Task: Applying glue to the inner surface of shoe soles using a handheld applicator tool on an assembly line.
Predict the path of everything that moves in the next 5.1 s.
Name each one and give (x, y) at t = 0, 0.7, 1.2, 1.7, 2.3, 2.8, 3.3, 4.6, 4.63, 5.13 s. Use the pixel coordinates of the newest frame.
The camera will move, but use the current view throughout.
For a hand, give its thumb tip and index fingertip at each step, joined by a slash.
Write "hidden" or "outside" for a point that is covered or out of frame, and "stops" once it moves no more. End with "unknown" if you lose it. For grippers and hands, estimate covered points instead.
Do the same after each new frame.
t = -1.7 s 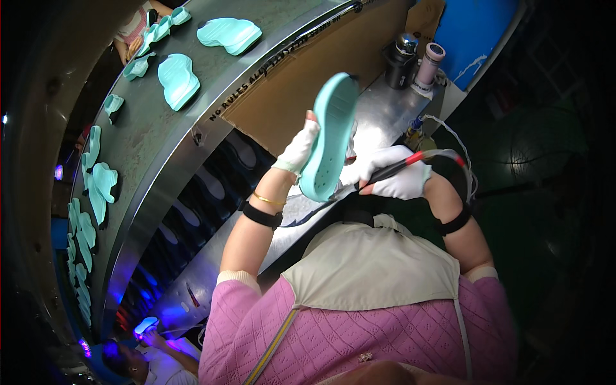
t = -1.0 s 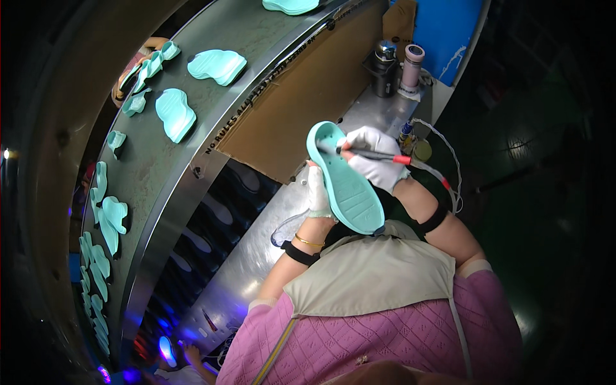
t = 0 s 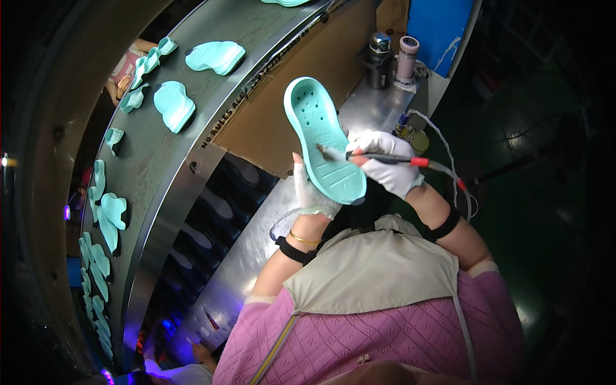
glue brush with hose: (377, 157) (372, 182) (376, 175) (371, 158) (367, 162) (374, 115) (374, 152) (399, 90) (399, 92) (391, 111)
turquoise shoe sole: (323, 142) (320, 131) (336, 135) (345, 156) (312, 132) (321, 137) (311, 144) (158, 131) (145, 134) (132, 144)
left hand: (290, 151)/(332, 135) (280, 146)/(324, 128) (293, 133)/(322, 126) (325, 134)/(336, 137) (283, 138)/(319, 125) (286, 146)/(328, 132) (281, 154)/(315, 138) (137, 167)/(165, 123) (130, 166)/(154, 126) (143, 140)/(147, 138)
right hand: (352, 165)/(352, 157) (351, 191)/(352, 184) (356, 194)/(352, 181) (366, 179)/(359, 171) (346, 173)/(344, 169) (349, 120)/(351, 119) (359, 157)/(358, 151) (395, 79)/(386, 76) (396, 80)/(387, 78) (384, 97)/(376, 98)

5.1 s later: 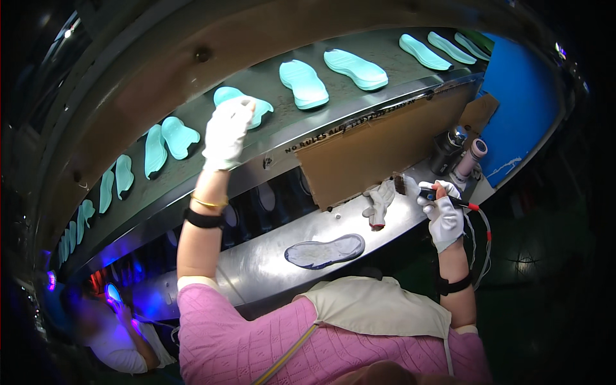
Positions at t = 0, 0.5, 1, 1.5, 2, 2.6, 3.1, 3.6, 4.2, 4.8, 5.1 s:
glue brush with hose: (441, 197) (426, 194) (459, 226) (472, 239) (480, 252) (435, 218) (392, 212) (396, 222) (382, 232) (397, 251) (397, 250)
turquoise shoe sole: (244, 106) (261, 100) stops
turquoise shoe sole: (303, 84) (303, 84) (317, 74) (315, 71) stops
turquoise shoe sole: (355, 69) (355, 69) (355, 69) (369, 68) (376, 62) (378, 52) stops
turquoise shoe sole: (179, 137) (179, 137) (179, 137) (179, 137) (179, 137) (168, 142) (152, 166) (326, 257) (348, 247) (355, 240) (347, 212)
left hand: (253, 109)/(254, 109) (204, 127)/(194, 99) (309, 88)/(319, 69) (340, 62)/(367, 47) (381, 51)/(351, 29) (185, 149)/(172, 142) (135, 180)/(137, 173) (293, 197)/(336, 193) (313, 208)/(348, 200) (329, 232)/(364, 228) (316, 210)/(365, 200)
right hand: (442, 185)/(436, 183) (422, 183)/(417, 184) (459, 217)/(454, 218) (474, 228)/(471, 229) (480, 240)/(478, 240) (432, 206)/(429, 208) (379, 213)/(380, 204) (378, 225)/(381, 213) (363, 230)/(367, 221) (377, 251)/(379, 245) (377, 249)/(383, 243)

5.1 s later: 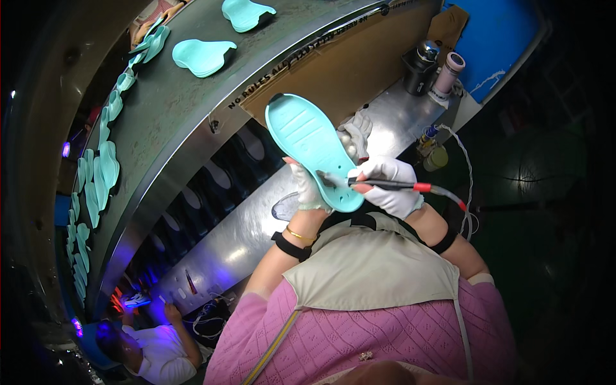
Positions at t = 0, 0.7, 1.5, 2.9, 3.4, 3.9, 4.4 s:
glue brush with hose: (381, 184) (379, 186) (421, 162) (388, 183) (405, 174) (385, 202) (376, 206)
turquoise shoe sole: (313, 151) (334, 150) (311, 127) (337, 163) (348, 145) (336, 125) (339, 126)
left hand: (281, 157)/(335, 135) (295, 140)/(347, 135) (244, 136)/(309, 101) (296, 144)/(342, 132) (309, 148)/(360, 140) (297, 138)/(347, 120) (297, 124)/(335, 122)
right hand: (358, 186)/(363, 178) (360, 200)/(358, 191) (399, 171)/(401, 156) (363, 185)/(365, 179) (382, 171)/(383, 164) (357, 204)/(360, 197) (350, 213)/(350, 206)

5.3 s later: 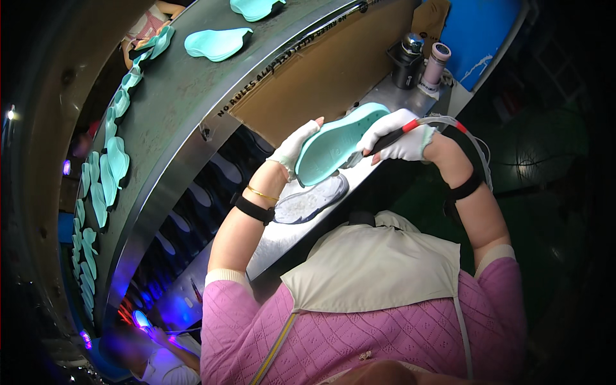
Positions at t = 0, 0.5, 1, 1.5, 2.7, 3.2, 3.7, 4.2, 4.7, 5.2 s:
glue brush with hose: (386, 141) (376, 131) (380, 82) (347, 124) (339, 116) (353, 119) (343, 131) (331, 184) (367, 173) (362, 187)
turquoise shoe sole: (339, 143) (327, 123) (318, 130) (297, 114) (183, 75) stops
turquoise shoe sole: (117, 160) (117, 160) (117, 160) (117, 160) (114, 160) (152, 213) (299, 193) (296, 190) (304, 171) (278, 150)
left hand: (317, 120)/(326, 123) (291, 125)/(331, 117) (281, 135)/(319, 125) (256, 134)/(294, 117) (133, 173)/(123, 165) (92, 222)/(110, 224) (251, 157)/(299, 134) (255, 157)/(290, 136) (274, 173)/(326, 153) (247, 162)/(296, 125)
right hand: (377, 162)/(370, 150) (350, 132)/(351, 131) (354, 84)/(357, 83) (321, 138)/(331, 141) (326, 109)/(323, 105) (342, 118)/(339, 111) (319, 137)/(320, 126) (310, 184)/(309, 177) (342, 182)/(343, 175) (337, 196)/(337, 186)

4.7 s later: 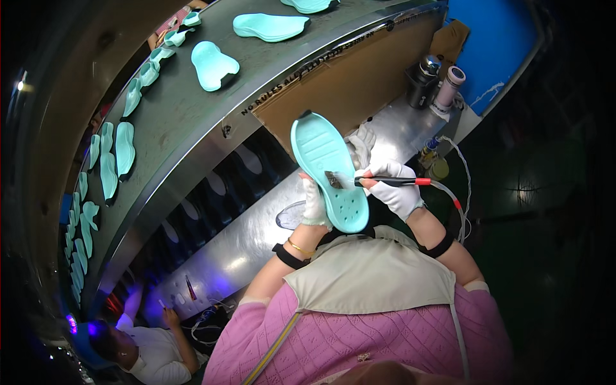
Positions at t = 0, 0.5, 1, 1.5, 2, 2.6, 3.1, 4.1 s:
glue brush with hose: (386, 181) (383, 192) (388, 190) (378, 191) (415, 163) (388, 158) (386, 180) (391, 190)
turquoise shoe sole: (329, 172) (309, 149) (336, 153) (339, 161) (319, 125) (356, 175) (340, 162) (347, 138)
left hand: (298, 172)/(347, 159) (273, 157)/(324, 128) (297, 137)/(352, 139) (328, 131)/(343, 130) (277, 123)/(314, 112) (328, 161)/(358, 153) (311, 147)/(338, 136) (301, 141)/(352, 132)
right hand: (362, 188)/(364, 181) (359, 199)/(360, 190) (366, 211)/(364, 202) (364, 202)/(363, 199) (389, 174)/(393, 166) (369, 154)/(372, 147) (364, 184)/(366, 178) (364, 196)/(366, 188)

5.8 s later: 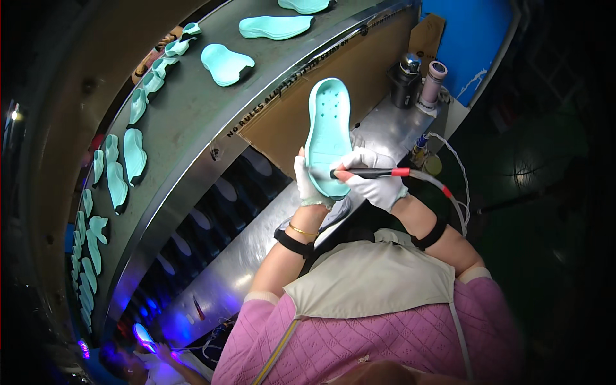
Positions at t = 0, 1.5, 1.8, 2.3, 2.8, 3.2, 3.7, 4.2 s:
glue brush with hose: (364, 173) (411, 154) (406, 151) (352, 163) (365, 151) (360, 170) (346, 174) (359, 210)
turquoise shoe sole: (328, 138) (219, 68) (219, 63) (223, 67) stops
turquoise shoe sole: (135, 156) (135, 156) (135, 156) (134, 152) (196, 209) (299, 225) (314, 204) (314, 210)
left hand: (298, 148)/(329, 138) (205, 61)/(218, 57) (200, 61)/(209, 55) (147, 175)/(148, 178) (112, 211)/(127, 217) (247, 184)/(292, 164) (269, 175)/(301, 159) (272, 181)/(320, 166)
right hand: (341, 171)/(344, 169) (393, 156)/(394, 151) (384, 156)/(385, 147) (333, 173)/(329, 161) (350, 152)/(348, 145) (339, 178)/(338, 166) (324, 178)/(322, 164) (339, 214)/(338, 208)

